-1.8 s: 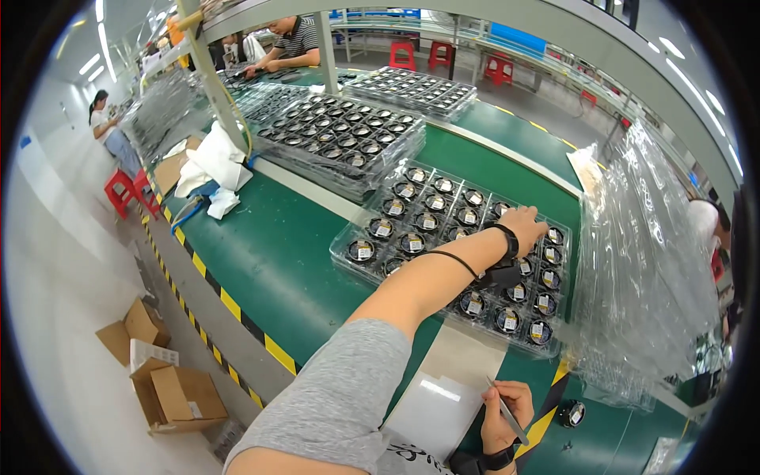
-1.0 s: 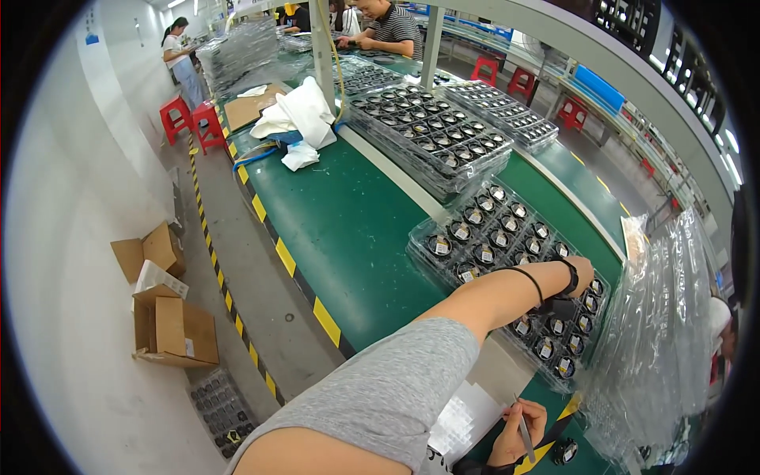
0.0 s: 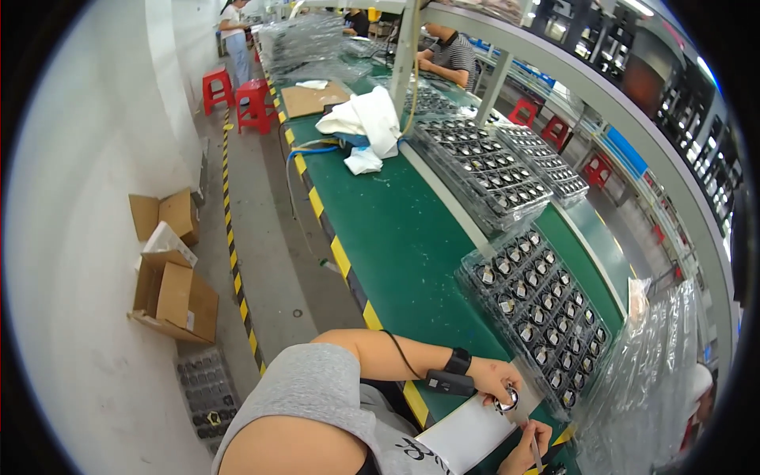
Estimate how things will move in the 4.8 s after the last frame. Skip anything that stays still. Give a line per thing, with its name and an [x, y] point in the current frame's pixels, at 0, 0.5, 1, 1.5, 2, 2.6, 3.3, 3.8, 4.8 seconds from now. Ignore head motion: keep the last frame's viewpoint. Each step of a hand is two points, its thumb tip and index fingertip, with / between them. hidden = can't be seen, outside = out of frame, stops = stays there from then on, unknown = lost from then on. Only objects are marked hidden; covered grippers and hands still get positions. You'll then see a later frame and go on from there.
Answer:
metal tweezers: [534, 449] [543, 447] [537, 441] [537, 444] [524, 443] [519, 445] [526, 453] [527, 450] [530, 447]
left hand: [508, 404]/[512, 399] [515, 390]/[523, 386] [517, 392]/[521, 391] [517, 390]/[519, 391] [517, 388]/[521, 389] [513, 396]/[516, 395] [514, 386]/[519, 385] [511, 402]/[514, 398] [504, 404]/[509, 399]
right hand: [530, 426]/[533, 423] [542, 427]/[540, 422] [532, 427]/[537, 419] [533, 427]/[538, 419] [516, 427]/[522, 423] [513, 427]/[520, 422] [519, 431]/[526, 433] stops

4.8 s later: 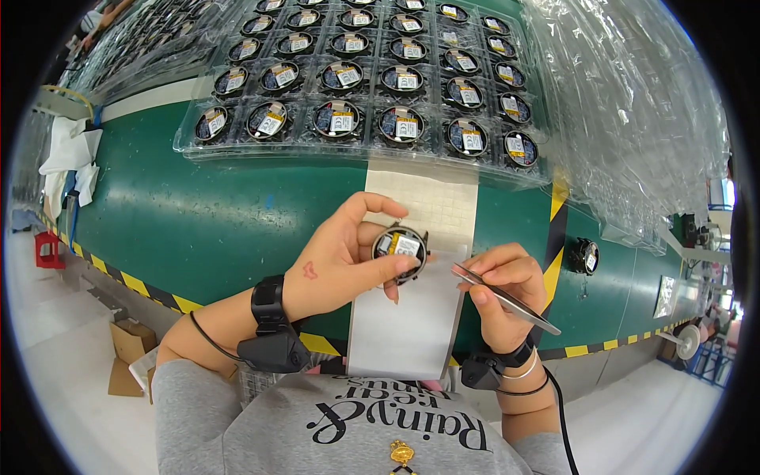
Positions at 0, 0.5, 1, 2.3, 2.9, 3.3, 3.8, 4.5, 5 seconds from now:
metal tweezers: [507, 298] [509, 298] [483, 306] [491, 284] [481, 302] [485, 298] [491, 296] [488, 300] [486, 303]
round black watch case with battery: [399, 253] [400, 258] [415, 270] [428, 268] [418, 274] [417, 274] [415, 277] stops
left hand: [406, 260]/[411, 237] [411, 260]/[424, 231] [406, 266]/[432, 241] [419, 263]/[446, 247] [413, 268]/[439, 249] [408, 272]/[434, 250] stops
right hand: [470, 289]/[488, 276] [475, 290]/[493, 277] [438, 289]/[457, 283] [454, 272]/[472, 264] [439, 284]/[456, 279] [436, 278]/[449, 272] [439, 276]/[450, 274] [439, 281]/[454, 277] [435, 282]/[451, 281]

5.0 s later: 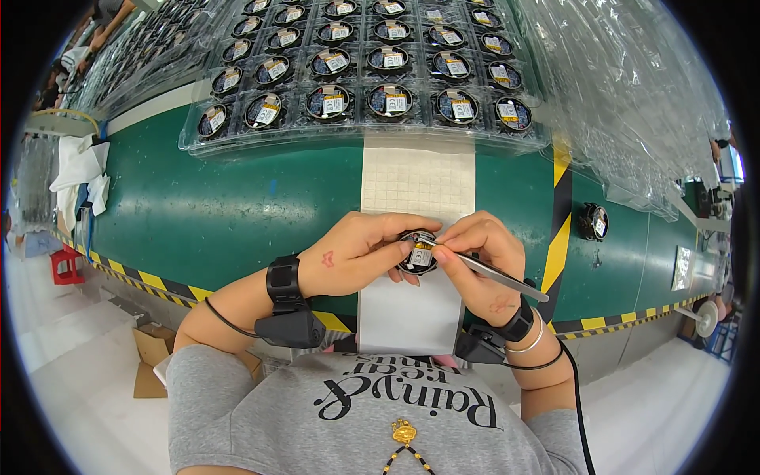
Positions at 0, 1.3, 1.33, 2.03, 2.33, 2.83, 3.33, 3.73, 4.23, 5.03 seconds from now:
metal tweezers: [489, 271] [466, 228] [465, 228] [466, 232] [483, 237] [471, 235] [470, 242] [468, 244] [456, 259] [461, 265]
round black watch case with battery: [417, 252] [373, 188] [373, 189] [379, 191] [396, 211] [404, 229] [404, 232] [402, 232] stops
left hand: [406, 244]/[435, 226] [364, 184]/[377, 163] [365, 185]/[379, 164] [368, 190]/[387, 165] [379, 203]/[402, 172] [390, 220]/[417, 197] [386, 221]/[417, 198] stops
right hand: [437, 252]/[452, 250] [417, 226]/[429, 226] [417, 226]/[429, 227] [415, 225]/[427, 226] [437, 228]/[450, 224] [430, 230]/[447, 222] [426, 234]/[442, 224] [429, 233]/[445, 226] [420, 240]/[436, 232] [419, 240]/[437, 234]

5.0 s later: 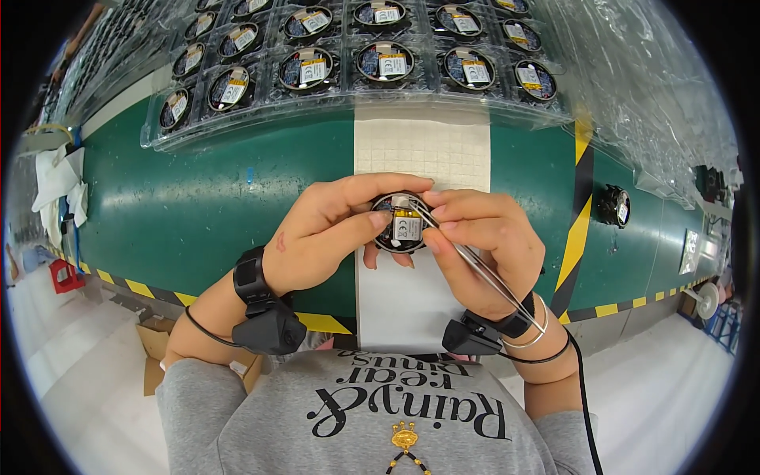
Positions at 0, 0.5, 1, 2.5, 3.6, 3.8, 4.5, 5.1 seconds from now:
metal tweezers: [480, 266] [536, 250] [520, 237] [538, 242] [502, 261] [499, 262] [501, 259] [474, 221]
round black watch case with battery: [401, 222] [381, 131] hidden outside stops
round black watch case with battery: hidden outside outside [395, 199] [418, 230] [418, 229] [414, 229] [378, 157]
left hand: [383, 208]/[421, 182] [362, 103]/[396, 78] outside [415, 202]/[419, 180] [403, 224]/[430, 199] [402, 224]/[426, 201] [400, 224]/[426, 197] [363, 161]/[386, 128]
right hand: [427, 233]/[451, 229] [482, 217]/[506, 214] [476, 201]/[494, 199] [499, 212]/[508, 207] [440, 239]/[464, 231] [441, 239]/[467, 233] [438, 233]/[459, 227] [407, 212]/[423, 210]

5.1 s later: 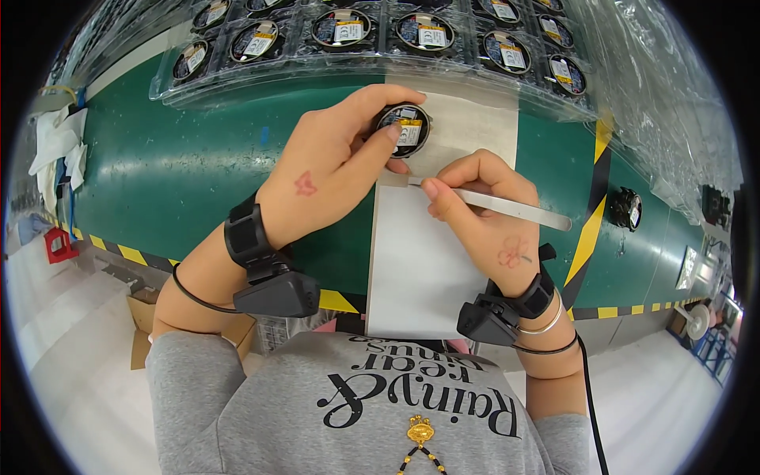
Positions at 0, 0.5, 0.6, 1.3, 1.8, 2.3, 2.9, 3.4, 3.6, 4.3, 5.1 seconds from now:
metal tweezers: [496, 203] [499, 196] [499, 199] [530, 219] [523, 225] [520, 228] [504, 241] [511, 244] [521, 248] [534, 221] [551, 207]
round black watch case with battery: [403, 129] [401, 125] [399, 127] [437, 186] [434, 191] [434, 193] [433, 193] [430, 190] [437, 190] outside hidden
left hand: [390, 129]/[416, 100] [393, 126]/[418, 100] [393, 127]/[416, 101] [419, 178]/[457, 147] [416, 181]/[456, 152] [414, 179]/[455, 154] [421, 171]/[460, 162] [414, 170]/[450, 161] [411, 176]/[445, 162] outside outside
right hand: [429, 188]/[445, 188] [429, 183]/[443, 185] [435, 184]/[448, 186] [486, 197]/[504, 190] [470, 205]/[496, 196] [464, 206]/[492, 199] [456, 208]/[485, 205] [460, 205]/[486, 203] [474, 210]/[498, 209] [485, 175]/[504, 177] [497, 166]/[511, 172]

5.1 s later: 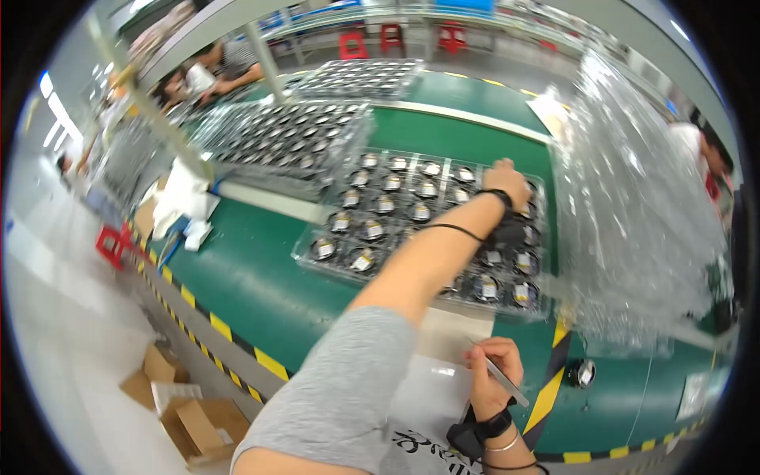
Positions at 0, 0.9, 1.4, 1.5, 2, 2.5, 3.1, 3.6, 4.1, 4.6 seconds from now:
round black watch case with battery: [530, 188] hidden hidden hidden hidden hidden hidden [540, 257] [544, 260] hidden
left hand: [522, 190]/[508, 179] [520, 193]/[522, 193] [536, 216]/[534, 202] [539, 215]/[534, 201] [549, 208]/[538, 198] [554, 245]/[540, 225] [551, 236]/[536, 227] [546, 272]/[535, 254] [550, 271]/[529, 252] [549, 258]/[526, 237]
right hand: [466, 350]/[474, 353] [470, 348]/[479, 350] [470, 349]/[480, 348] [470, 349]/[480, 349] [473, 348]/[481, 352] [477, 346]/[485, 349] [479, 338]/[485, 345] [468, 347]/[475, 351] stops

